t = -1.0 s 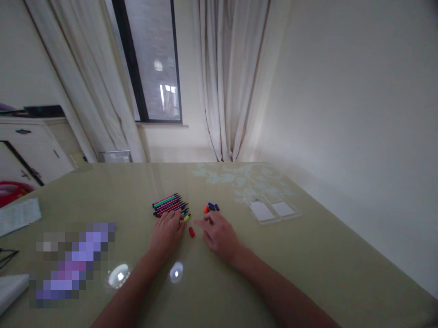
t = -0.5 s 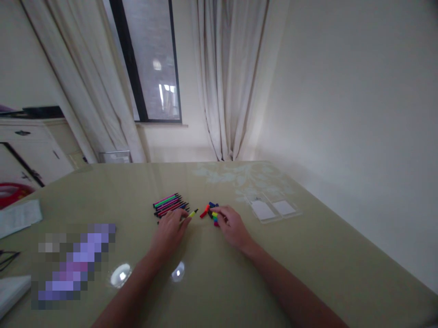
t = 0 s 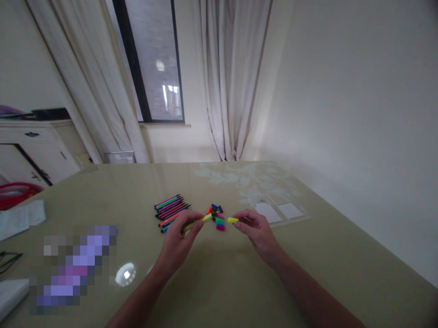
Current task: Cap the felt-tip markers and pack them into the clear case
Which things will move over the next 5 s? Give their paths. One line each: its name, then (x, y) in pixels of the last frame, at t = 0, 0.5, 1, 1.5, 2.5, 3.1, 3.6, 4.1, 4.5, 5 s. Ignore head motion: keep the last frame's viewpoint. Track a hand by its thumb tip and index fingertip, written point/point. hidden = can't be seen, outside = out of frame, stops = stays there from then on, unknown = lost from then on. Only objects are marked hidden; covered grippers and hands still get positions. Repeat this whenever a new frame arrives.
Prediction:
yellow marker: (198, 222) (203, 225) (207, 228) (208, 231) (211, 251) stops
yellow marker cap: (233, 220) (233, 219) (228, 226) (229, 229) (228, 244) stops
light blue marker: (166, 229) (166, 229) (166, 229) (166, 229) (166, 229) (166, 229) (166, 229) (166, 229) (178, 222) (191, 219)
pink marker cap: (220, 216) (220, 216) (220, 216) (220, 216) hidden (230, 220) (236, 219) (235, 217) (235, 218) hidden
left hand: (202, 221)/(202, 219) (208, 227)/(208, 222) (211, 231)/(210, 225) (213, 232)/(212, 228) (167, 214)/(171, 214) (156, 208)/(159, 204) (151, 209)/(154, 209) (173, 216)/(174, 216) (177, 223)/(176, 222) (188, 221)/(187, 220)
right hand: (233, 223)/(233, 218) (235, 223)/(235, 217) (229, 229)/(228, 223) (228, 233)/(227, 228) (222, 222)/(215, 216) (230, 219)/(226, 221) (236, 218)/(235, 222) (235, 218)/(235, 221) (235, 216)/(234, 215) (222, 220)/(220, 221)

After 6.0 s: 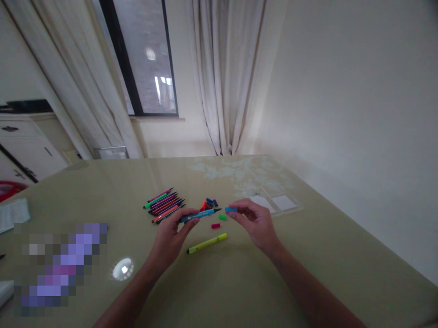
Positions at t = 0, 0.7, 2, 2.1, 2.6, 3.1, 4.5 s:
light blue marker: (201, 215) (207, 222) (205, 240) stops
light blue marker cap: (231, 210) (228, 219) (222, 234) stops
orange marker: (166, 213) (166, 213) (166, 213) (166, 213) (164, 215) (162, 205) (206, 214)
orange marker cap: (204, 205) (204, 205) (204, 205) (204, 205) (204, 205) (202, 201) (237, 208)
left hand: (197, 217)/(197, 213) (204, 224)/(205, 220) (160, 213)/(162, 216) (160, 213)/(162, 216) (163, 214)/(166, 216) (165, 205)/(168, 206) (197, 217)/(199, 213)
right hand: (229, 213)/(229, 208) (225, 221)/(224, 216) (222, 229)/(218, 228) (220, 224)/(217, 222) (206, 202)/(203, 203) (205, 200)/(204, 200) (235, 211)/(239, 206)

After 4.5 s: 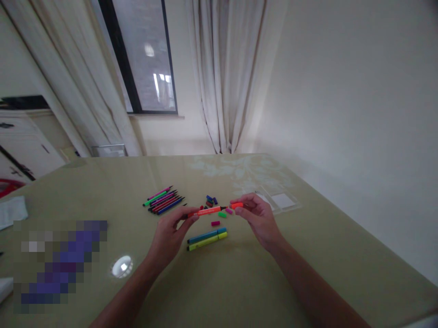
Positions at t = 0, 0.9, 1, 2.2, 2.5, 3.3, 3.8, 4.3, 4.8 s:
orange marker: (207, 211) (214, 218) (214, 218) (203, 234) stops
orange marker cap: (237, 206) (234, 215) (233, 216) (219, 228) stops
dark green marker: (173, 212) (173, 212) (173, 212) (177, 203) (181, 206) (190, 204) (202, 212) (207, 216) (209, 219)
left hand: (197, 215)/(199, 210) (201, 221)/(204, 216) (201, 222)/(204, 217) (174, 205)/(176, 206) (180, 206)/(182, 201) (186, 208)/(186, 202) (197, 215)/(197, 209) (201, 219)/(202, 212) (203, 223)/(204, 217)
right hand: (235, 209)/(239, 204) (231, 219)/(234, 216) (231, 220)/(234, 216) (221, 214)/(219, 213) (212, 200)/(213, 204) (228, 214)/(229, 211) (234, 212)/(232, 208) (229, 217)/(226, 212) (229, 218)/(226, 214)

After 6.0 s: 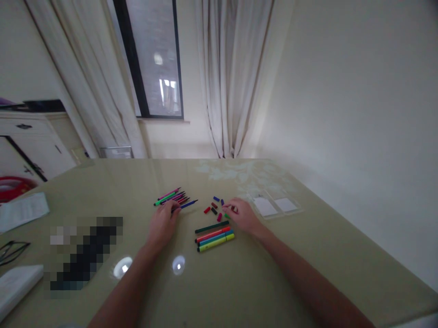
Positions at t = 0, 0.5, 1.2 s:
dark blue marker: (186, 205) (193, 202) (214, 211)
dark blue marker cap: (216, 199) (221, 199) (238, 211)
left hand: (179, 208)/(180, 208) (189, 204)/(189, 200) (203, 214)/(203, 209)
right hand: (223, 208)/(221, 209) (221, 202)/(222, 201) (238, 215)/(236, 209)

